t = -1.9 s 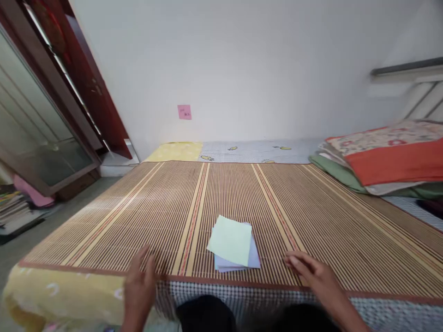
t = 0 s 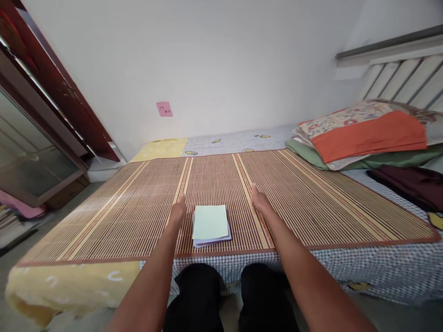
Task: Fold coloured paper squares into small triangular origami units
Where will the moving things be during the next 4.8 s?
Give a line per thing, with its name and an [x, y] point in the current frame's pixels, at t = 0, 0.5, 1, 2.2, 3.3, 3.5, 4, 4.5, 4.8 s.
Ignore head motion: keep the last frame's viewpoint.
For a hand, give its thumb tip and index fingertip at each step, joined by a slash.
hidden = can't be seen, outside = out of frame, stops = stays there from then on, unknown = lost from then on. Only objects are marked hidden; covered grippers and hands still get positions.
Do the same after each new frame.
light green paper square: [210, 222] [211, 222] [219, 224] [228, 264] [231, 293] [245, 314] [243, 301] [229, 288] [229, 276]
right hand: [246, 192]/[248, 191] [232, 238]/[220, 230] [239, 233]/[233, 235] [252, 279]/[255, 289] [255, 307]/[256, 309] [253, 306]/[259, 321] [251, 290]/[256, 310] [278, 330]/[250, 320] [262, 318]/[259, 331]

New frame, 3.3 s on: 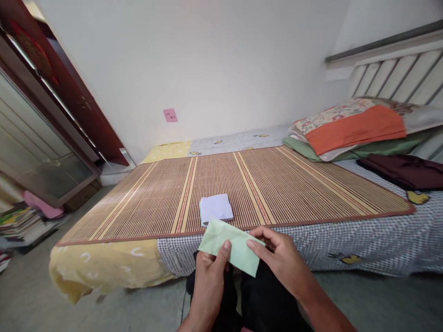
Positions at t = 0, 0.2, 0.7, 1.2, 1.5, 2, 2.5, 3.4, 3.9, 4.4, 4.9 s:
light green paper square: [232, 246] [243, 259] [242, 251] [231, 240] [231, 231] [225, 228] [243, 234] [241, 235] [235, 237] [242, 255] [242, 250]
left hand: [233, 240]/[231, 261] [243, 249]/[248, 262] [226, 240]/[232, 256] [228, 235]/[231, 258] [233, 236]/[240, 249] [235, 238]/[236, 245] [236, 241]/[242, 247] [242, 242]/[246, 251] [235, 240]/[237, 245] [239, 248]/[244, 258] [237, 246]/[237, 249]
right hand: [246, 239]/[248, 245] [245, 238]/[249, 248] [244, 230]/[248, 244] [262, 251]/[241, 241] [249, 240]/[247, 248] [248, 236]/[254, 240] [249, 236]/[252, 243] [253, 243]/[259, 254] [260, 245]/[264, 249] [249, 235]/[245, 236] [238, 245]/[236, 250]

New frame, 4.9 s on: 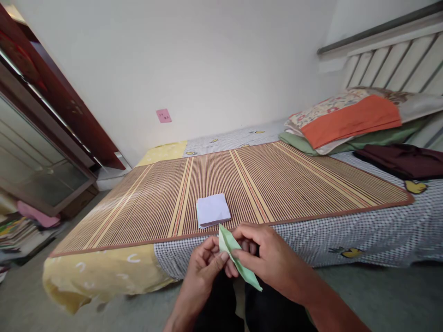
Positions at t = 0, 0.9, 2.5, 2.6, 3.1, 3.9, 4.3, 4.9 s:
light green paper square: [236, 255] [251, 235] [236, 235] [235, 236] [237, 234] [238, 236] [238, 236] [237, 240]
left hand: [231, 250]/[232, 253] [237, 229]/[236, 241] [244, 237]/[242, 234] [243, 236]/[243, 234] [234, 229]/[240, 224] [235, 234]/[242, 229] [232, 234]/[239, 227] [234, 229]/[237, 226]
right hand: [232, 250]/[230, 256] [240, 232]/[244, 233] [240, 229]/[244, 234] [238, 231]/[242, 232] [248, 222]/[243, 215] [247, 225]/[241, 219] [248, 225]/[249, 231] [243, 224]/[249, 235]

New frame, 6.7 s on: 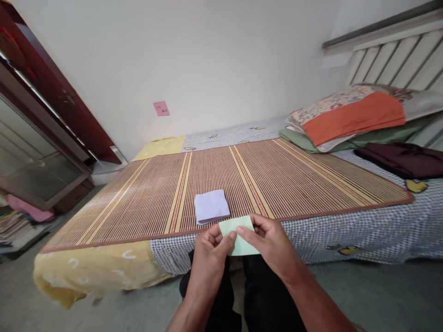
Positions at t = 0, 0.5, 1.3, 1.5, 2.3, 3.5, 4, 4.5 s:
light green paper square: [239, 235] [236, 230] [229, 237] [228, 238] [234, 242] [234, 250] [236, 249] [244, 246]
left hand: [242, 232]/[242, 227] [234, 233]/[234, 226] [221, 218]/[232, 224] [221, 218]/[233, 227] [238, 236]/[241, 244] [235, 236]/[224, 244] [241, 239]/[224, 226] [231, 236]/[234, 235]
right hand: [235, 227]/[240, 233] [237, 222]/[238, 229] [244, 237]/[234, 232] [242, 242]/[234, 243] [243, 232]/[244, 244] [243, 236]/[252, 252] [244, 232]/[245, 243] [246, 229]/[247, 240]

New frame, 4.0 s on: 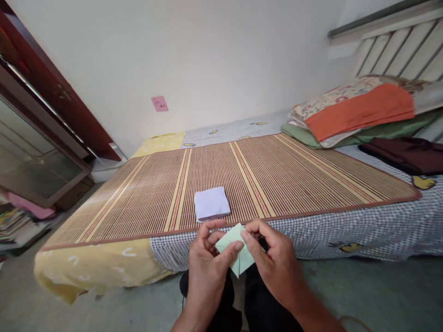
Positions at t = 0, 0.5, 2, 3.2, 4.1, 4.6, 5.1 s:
light green paper square: [237, 249] [244, 247] [242, 251] [241, 223] [249, 236] [242, 242] [238, 231]
left hand: [241, 240]/[224, 225] [231, 236]/[234, 234] [234, 233]/[228, 244] [247, 236]/[242, 235] [250, 238]/[240, 232] [241, 245]/[236, 239] [239, 240]/[239, 245]
right hand: [244, 232]/[246, 244] [247, 229]/[248, 240] [239, 233]/[247, 244] [243, 233]/[242, 234] [247, 238]/[249, 244] [254, 240]/[245, 242] [248, 235]/[250, 244]

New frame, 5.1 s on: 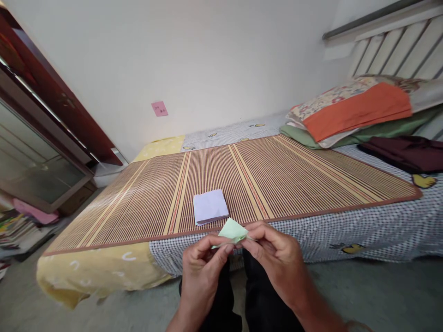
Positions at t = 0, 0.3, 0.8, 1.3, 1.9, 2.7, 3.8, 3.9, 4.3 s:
light green paper square: [233, 233] [233, 235] [235, 240] [232, 244] [232, 250] [239, 260] [233, 242] stops
left hand: [233, 243]/[234, 248] [231, 239]/[230, 246] [232, 241]/[224, 233] [235, 242]/[234, 251] [237, 244]/[234, 264] [246, 251]/[241, 270] [237, 244]/[235, 250] [238, 243]/[237, 248] [236, 243]/[235, 255]
right hand: [242, 238]/[245, 247] [242, 238]/[247, 251] [243, 238]/[250, 254] [240, 243]/[248, 259] [241, 240]/[246, 255] [240, 240]/[245, 257] [242, 243]/[246, 255] [240, 243]/[242, 253] [244, 244]/[251, 259]

